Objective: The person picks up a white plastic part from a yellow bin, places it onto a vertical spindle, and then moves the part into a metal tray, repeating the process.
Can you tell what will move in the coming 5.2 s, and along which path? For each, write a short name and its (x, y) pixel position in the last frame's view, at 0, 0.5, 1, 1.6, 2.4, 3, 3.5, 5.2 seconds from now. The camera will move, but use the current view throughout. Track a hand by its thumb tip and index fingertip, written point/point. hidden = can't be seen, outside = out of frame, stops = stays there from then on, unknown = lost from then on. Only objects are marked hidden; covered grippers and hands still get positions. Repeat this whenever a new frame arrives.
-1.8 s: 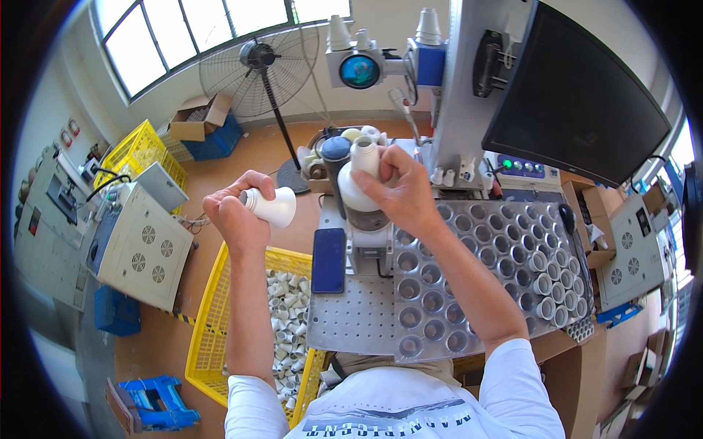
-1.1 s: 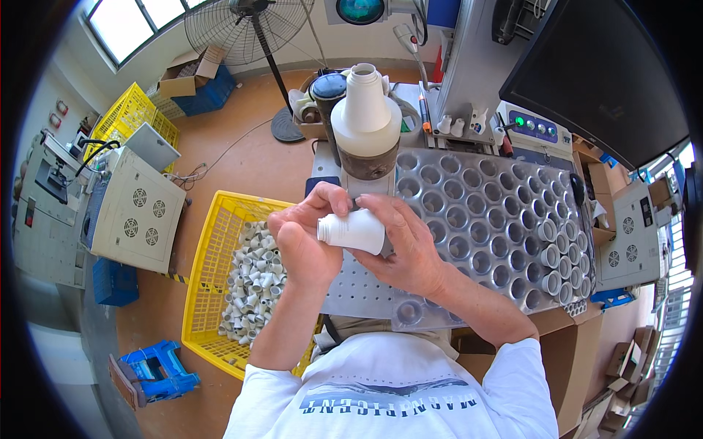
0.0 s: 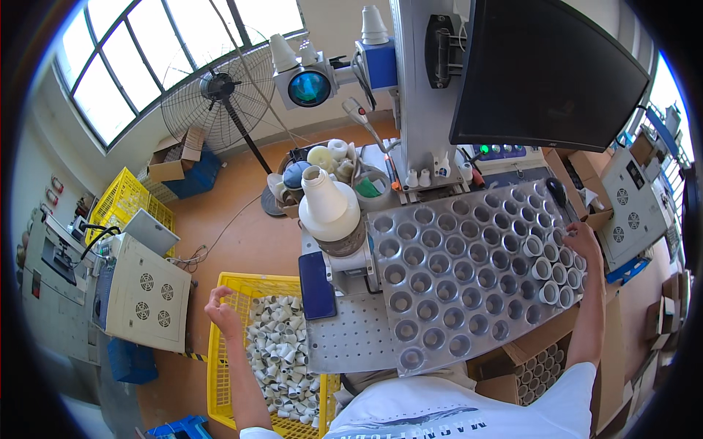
white plastic cone part: (321, 192) (321, 192) (321, 192) (210, 294) hidden hidden hidden hidden
white plastic cone part: hidden (520, 210) (433, 202) (323, 189) (323, 189) (323, 189) (323, 189) (229, 335)
white plastic cone part: hidden hidden hidden hidden (472, 217) (423, 225) (424, 225) (334, 187)
left hand: (225, 303)/(230, 294) (233, 260)/(239, 247) (272, 182)/(292, 164) (200, 285)/(206, 285) (332, 318)/(339, 308) (376, 321)/(382, 313) (376, 321)/(382, 313) (216, 296)/(222, 293)
right hand: (567, 240)/(572, 230) (519, 223)/(531, 211) (427, 213)/(450, 209) (373, 216)/(387, 200) (479, 230)/(483, 206) (419, 237)/(434, 225) (420, 237)/(434, 226) (465, 217)/(474, 208)

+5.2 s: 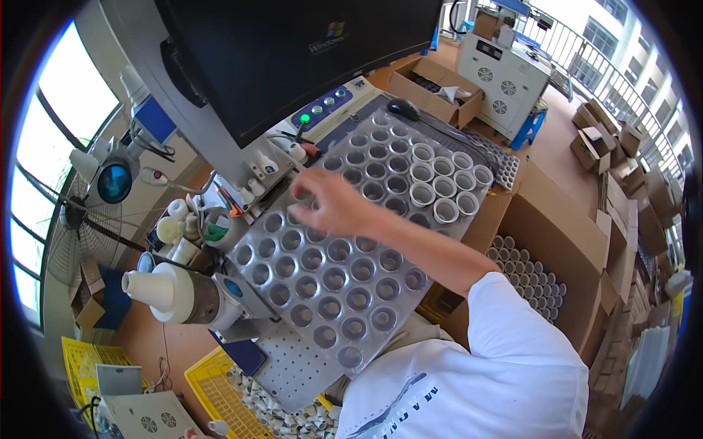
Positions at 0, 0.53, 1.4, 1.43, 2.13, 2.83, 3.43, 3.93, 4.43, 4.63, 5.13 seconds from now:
white plastic cone part: (148, 288) (148, 288) (148, 288) (148, 288) (148, 288) (143, 302) (205, 385) (249, 367) hidden hidden hidden
white plastic cone part: (445, 210) (445, 210) (455, 215) (453, 215) (395, 225) (155, 252) (144, 291) stops
white plastic cone part: (467, 202) (467, 202) (467, 202) (467, 202) (467, 202) (467, 202) (467, 202) (467, 202) (467, 202) (444, 214) (369, 250)
left hand: (184, 404)/(187, 398) (259, 372)/(266, 367) (279, 363)/(285, 358) (280, 361)/(285, 355) (165, 370)/(166, 356) (131, 296)/(144, 289) (174, 431)/(208, 391) (217, 377)/(246, 362) (206, 391)/(204, 385) (197, 395)/(192, 383) (157, 349)/(156, 329)
right hand: (301, 208)/(307, 192) (433, 191)/(413, 155) (463, 227)/(443, 200) (465, 226)/(446, 201) (410, 229)/(405, 203) (171, 263)/(196, 229) (238, 381)/(212, 342) (283, 375)/(247, 345) (454, 209)/(469, 184) (472, 212)/(477, 186) (380, 260)/(381, 233)

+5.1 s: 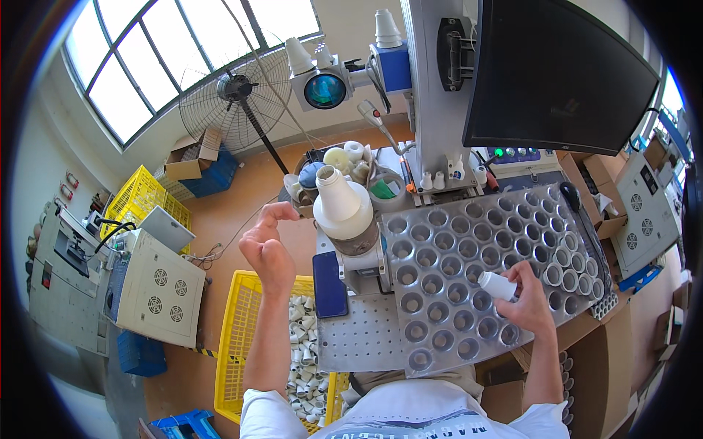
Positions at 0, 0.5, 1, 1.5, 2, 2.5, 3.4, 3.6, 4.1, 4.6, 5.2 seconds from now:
white plastic cone part: (334, 191) (334, 191) (272, 240) (244, 344) hidden hidden hidden hidden hidden hidden hidden
white plastic cone part: (499, 286) (487, 264) (346, 180) (334, 191) (334, 191) (334, 191) (334, 191) (334, 191) (300, 220) (249, 330) hidden
white plastic cone part: (554, 274) (554, 274) (554, 274) (554, 274) (551, 275) (432, 233) (437, 238) (439, 237) (364, 176) (333, 192) (333, 192)
white plastic cone part: (569, 239) (569, 239) (569, 239) (569, 239) (569, 239) (569, 239) (569, 239) (569, 239) (569, 239) (569, 239) (535, 246)
left hand: (279, 241)/(291, 226) (276, 200)/(288, 186) (249, 240)/(267, 231) (213, 311)/(219, 307) (289, 303)/(293, 287) (387, 340)/(398, 327) (365, 321)/(368, 316) (292, 285)/(312, 268) (278, 208)/(303, 207) (222, 300)/(226, 295) (368, 333)/(374, 314)
right hand: (499, 300)/(513, 280) (480, 278)/(503, 269) (342, 202)/(374, 191) (483, 240)/(489, 223) (559, 285)/(553, 264) (436, 246)/(444, 225) (436, 250)/(451, 237) (438, 251)/(454, 239) (354, 191)/(385, 185) (463, 237)/(469, 221) (542, 256)/(539, 232)

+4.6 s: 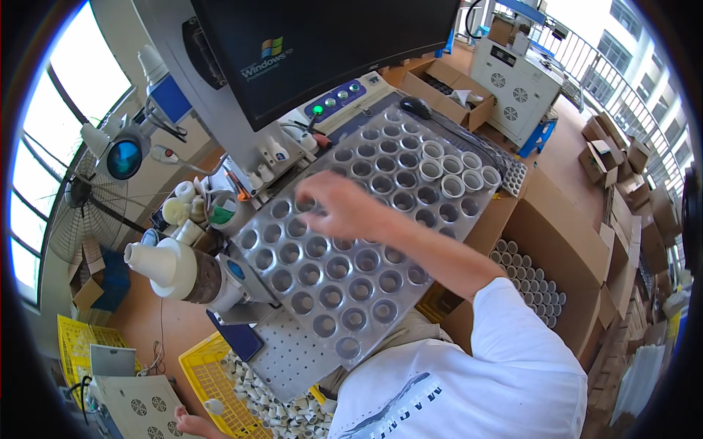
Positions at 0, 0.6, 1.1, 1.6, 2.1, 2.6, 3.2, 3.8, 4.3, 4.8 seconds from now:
white plastic cone part: (151, 261) (151, 261) (151, 261) (151, 261) (151, 261) (151, 275) (237, 408) hidden hidden hidden
white plastic cone part: (432, 150) (392, 178) (285, 227) (287, 229) (291, 226) (182, 203) (150, 265) stops
white plastic cone part: (431, 169) (431, 169) (431, 169) (431, 169) (431, 169) (431, 169) (431, 169) (320, 200) (290, 224) (291, 222)
left hand: (178, 396)/(179, 389) (287, 354)/(278, 335) (316, 336)/(310, 309) (315, 336)/(309, 310) (212, 362)/(210, 340) (135, 281)/(149, 264) (191, 400)/(189, 390) (319, 337)/(311, 311) stops
right hand: (305, 219)/(302, 199) (405, 184)/(389, 163) (295, 235)/(292, 212) (298, 236)/(298, 216) (296, 235)/(305, 217) (191, 210)/(220, 200) (360, 160)/(365, 142) (336, 203)/(334, 182) (303, 234)/(308, 217) (303, 233)/(308, 216)

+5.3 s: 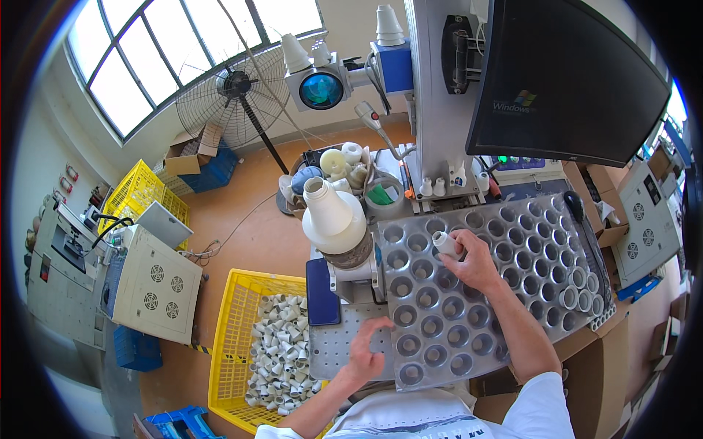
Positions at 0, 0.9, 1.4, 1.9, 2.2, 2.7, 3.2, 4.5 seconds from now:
white plastic cone part: (324, 203) (240, 257) hidden hidden hidden hidden hidden hidden
white plastic cone part: (446, 245) (351, 196) (324, 203) (324, 203) (324, 203) (324, 203) (324, 203) (229, 317)
white plastic cone part: (578, 278) hidden hidden (535, 243) (450, 229) (456, 232) (465, 231) (328, 200)
left hand: (379, 348)/(388, 323) (230, 249)/(235, 245) (262, 317)/(268, 311) (379, 347)/(387, 326) (387, 348)/(401, 321) (385, 347)/(401, 320) (375, 345)/(390, 320) (219, 288)/(220, 282)
right hand: (444, 257)/(456, 247) (346, 215)/(364, 203) (570, 279)/(581, 264) (539, 240)/(545, 225) (458, 242)/(466, 223) (455, 240)/(468, 231) (460, 239)/(473, 233) (475, 251)/(482, 237)

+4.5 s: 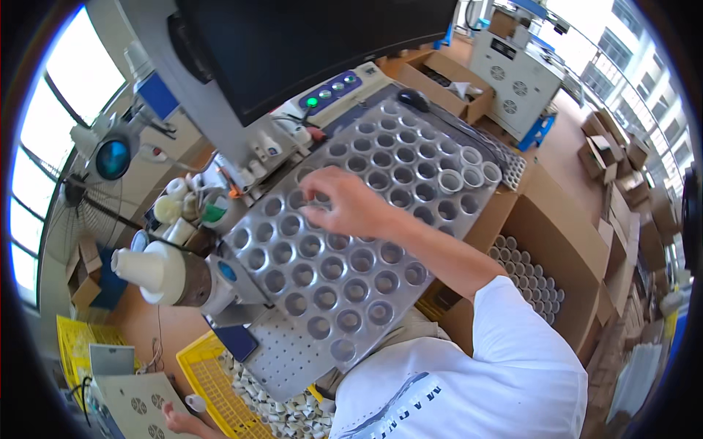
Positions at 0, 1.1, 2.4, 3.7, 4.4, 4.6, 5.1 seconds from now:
white plastic cone part: (449, 181) (285, 221) (294, 187) (143, 272) stops
white plastic cone part: (491, 172) (491, 172) (491, 172) (494, 175) (276, 214) (285, 223) (286, 222)
left hand: (170, 385)/(167, 379) (315, 338)/(306, 312) (175, 343)/(171, 317) (283, 346)/(286, 337) (316, 344)/(300, 313) stops
right hand: (310, 213)/(310, 195) (295, 230)/(297, 211) (295, 196)/(311, 191) (496, 188)/(489, 156) (294, 222)/(297, 199) (299, 231)/(304, 212) (300, 232)/(304, 214)

